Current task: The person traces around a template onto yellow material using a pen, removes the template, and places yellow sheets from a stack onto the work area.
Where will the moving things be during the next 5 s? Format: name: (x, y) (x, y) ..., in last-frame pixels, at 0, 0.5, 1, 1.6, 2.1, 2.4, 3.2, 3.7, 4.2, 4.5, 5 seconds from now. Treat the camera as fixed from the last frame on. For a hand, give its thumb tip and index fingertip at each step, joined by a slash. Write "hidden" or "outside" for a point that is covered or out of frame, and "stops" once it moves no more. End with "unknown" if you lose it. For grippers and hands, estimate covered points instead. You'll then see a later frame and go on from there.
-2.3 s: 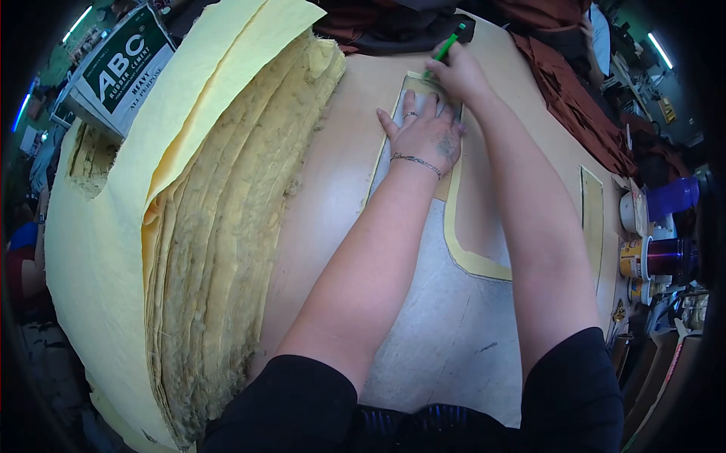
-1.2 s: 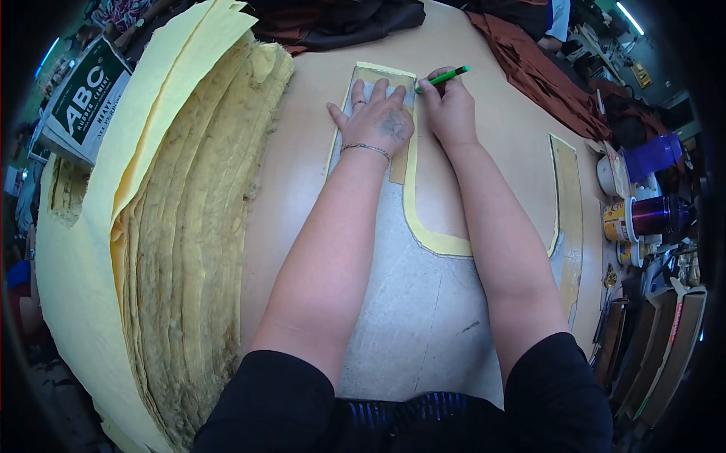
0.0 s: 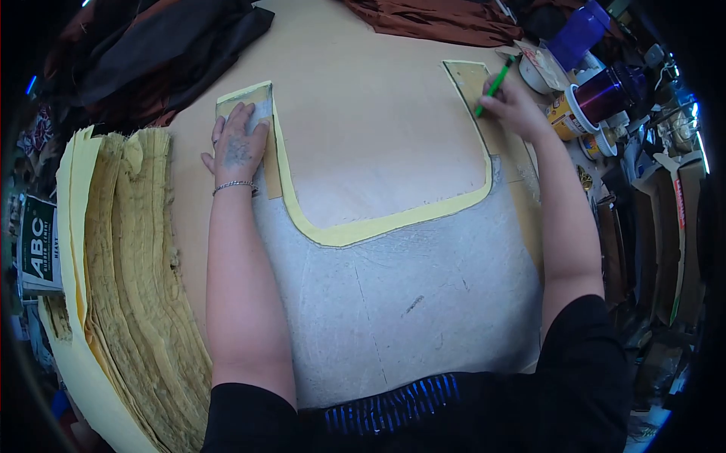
green pen: (495, 86) (402, 36) (285, 65) (485, 176) (476, 61) (480, 42) (458, 35) (468, 38) (515, 65) (515, 67) (546, 115)
left hand: (265, 125)/(249, 109) (261, 128)/(253, 109) (259, 126)/(256, 108) (262, 125)/(255, 106) (263, 125)/(254, 108) (265, 122)/(255, 103) (494, 130)/(486, 98) (499, 134)/(485, 97) (507, 147)/(486, 99) stops
right hand: (481, 99)/(483, 92) (377, 43)/(384, 41) (269, 82)/(279, 75) (464, 198)/(467, 189) (463, 77)/(467, 71) (461, 42)/(465, 44) (457, 49)/(461, 45) (451, 42)/(461, 46) (497, 60)/(498, 63) (499, 68)/(501, 69) (531, 120)/(534, 119)

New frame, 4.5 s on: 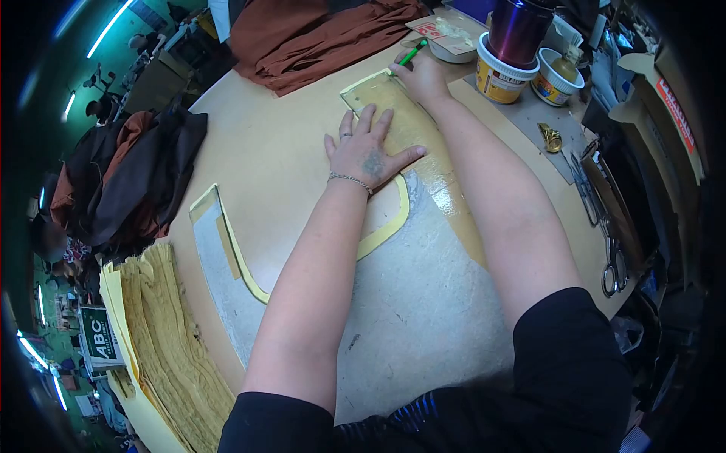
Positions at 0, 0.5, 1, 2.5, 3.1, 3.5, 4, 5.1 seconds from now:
green pen: (411, 55) (455, 93) (512, 173) (597, 335) (539, 260) (570, 263) (570, 255) (546, 212)
gray U-notched template: (365, 326) (365, 326) (365, 326) (365, 326) (369, 326) (374, 332) (405, 329) (419, 256)
yellow U-notched sheet: (372, 241) (372, 241) (372, 241) (372, 241) (372, 241) (372, 241) (357, 212) outside
left hand: (424, 156)/(385, 113) (423, 157)/(386, 112) (421, 156)/(385, 112) (522, 305)/(508, 250) (260, 393)/(248, 391) (244, 403)/(249, 393) (278, 389)/(253, 385) unknown
right hand: (392, 68)/(400, 65) (438, 110)/(444, 105) (489, 181)/(494, 177) (580, 352)/(585, 341) (529, 281)/(541, 272) (546, 283)/(552, 276) (555, 277)/(569, 266) unknown

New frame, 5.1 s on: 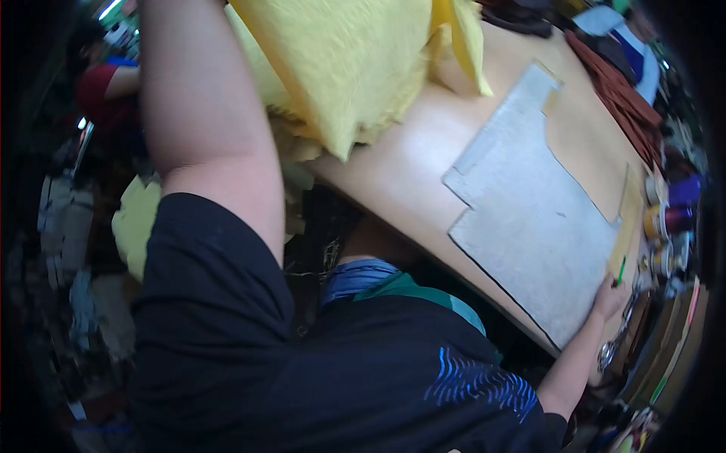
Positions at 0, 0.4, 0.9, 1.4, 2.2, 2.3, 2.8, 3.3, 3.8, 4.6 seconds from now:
green pen: (625, 275) (624, 269) (620, 256) (617, 257) (619, 257) (619, 257) (619, 256) (619, 257) (618, 257) (614, 298)
gray U-notched template: (550, 221) (546, 217) (547, 227) (547, 224) (557, 224) (557, 224) (561, 224) (571, 227) (570, 233) (631, 221)
yellow U-notched sheet: (274, 151) (125, 182) (156, 223) stops
yellow U-notched sheet: (399, 20) (399, 20) (399, 20) (399, 20) (281, 19) (284, 19) (284, 20) (268, 2) outside (574, 267)

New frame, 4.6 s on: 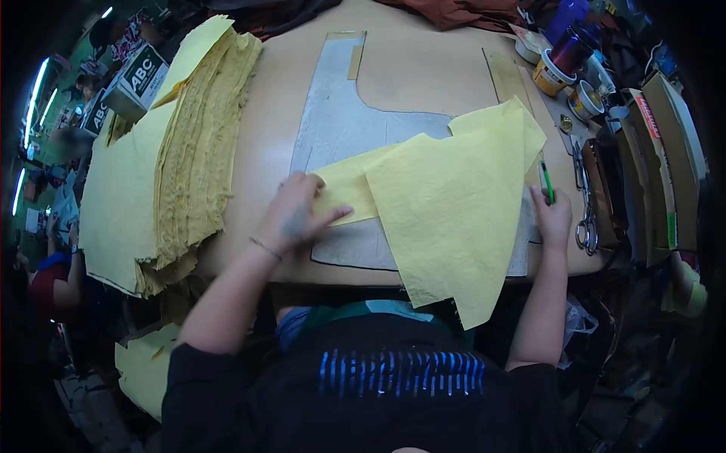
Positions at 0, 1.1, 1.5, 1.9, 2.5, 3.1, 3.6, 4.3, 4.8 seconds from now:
green pen: (548, 183) (556, 199) (686, 277) hidden (527, 152) (522, 184) (555, 179) (593, 153) (692, 218)
gray U-notched template: (380, 128) (380, 128) (380, 128) (380, 128) (380, 128) (380, 128) (508, 265) (554, 208) (618, 137)
yellow U-notched sheet: (448, 204) (425, 200) (402, 222) outside (388, 151) (388, 167) (385, 183) (395, 179) (397, 187)
left hand: (346, 210)/(320, 188) (320, 203)/(321, 186) (180, 166)/(215, 139) outside (267, 135)/(273, 140) (269, 186)/(254, 157) (332, 194)/(308, 155) (346, 194)/(318, 153) unknown
right hand: (535, 188)/(545, 196) (535, 219)/(538, 213) (649, 256)/(631, 226) unknown

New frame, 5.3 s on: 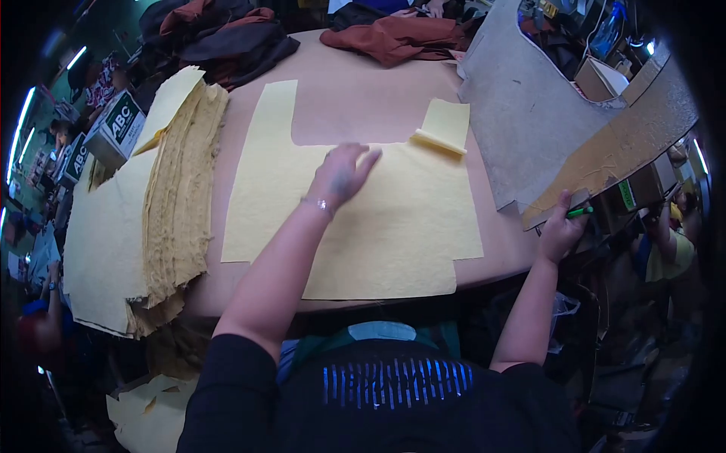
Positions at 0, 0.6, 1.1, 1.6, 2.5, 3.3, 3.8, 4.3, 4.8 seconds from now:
green pen: (579, 212) (575, 219) (568, 224) (604, 255) (618, 252) (469, 172) (471, 166) (469, 163) (468, 156)
gray U-notched template: (550, 142) (557, 98) (550, 108) (557, 121) (421, 188) (349, 201) (346, 201) (349, 200) (349, 193)
yellow U-notched sheet: (363, 221) (399, 229) (380, 213) (358, 204) (345, 135) stops
left hand: (376, 158)/(363, 152) (436, 129)/(423, 123) (423, 109)/(413, 88) (423, 284)/(427, 239) (269, 160)/(288, 153) (249, 199)/(233, 190) (246, 198)/(229, 197) (247, 195)/(230, 194) (250, 187)/(233, 185)
right hand: (566, 193)/(571, 190) (566, 197)/(574, 191) (555, 199)/(575, 192) (591, 222)/(602, 218) (597, 242)/(601, 222) (461, 183)/(473, 179) (460, 180)/(477, 177) (458, 180)/(475, 178) (457, 173)/(472, 171)

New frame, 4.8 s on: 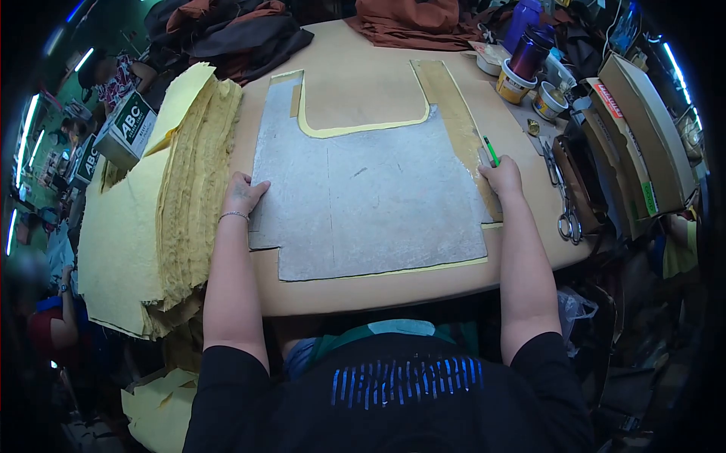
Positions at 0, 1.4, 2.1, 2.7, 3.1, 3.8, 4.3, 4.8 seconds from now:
right hand: (479, 170)/(495, 168) (484, 172)/(492, 167) (491, 166)/(496, 163) (493, 164)/(497, 163) (493, 166)/(498, 164) (489, 168)/(496, 166) (486, 169)/(493, 167) (483, 171)/(493, 168)

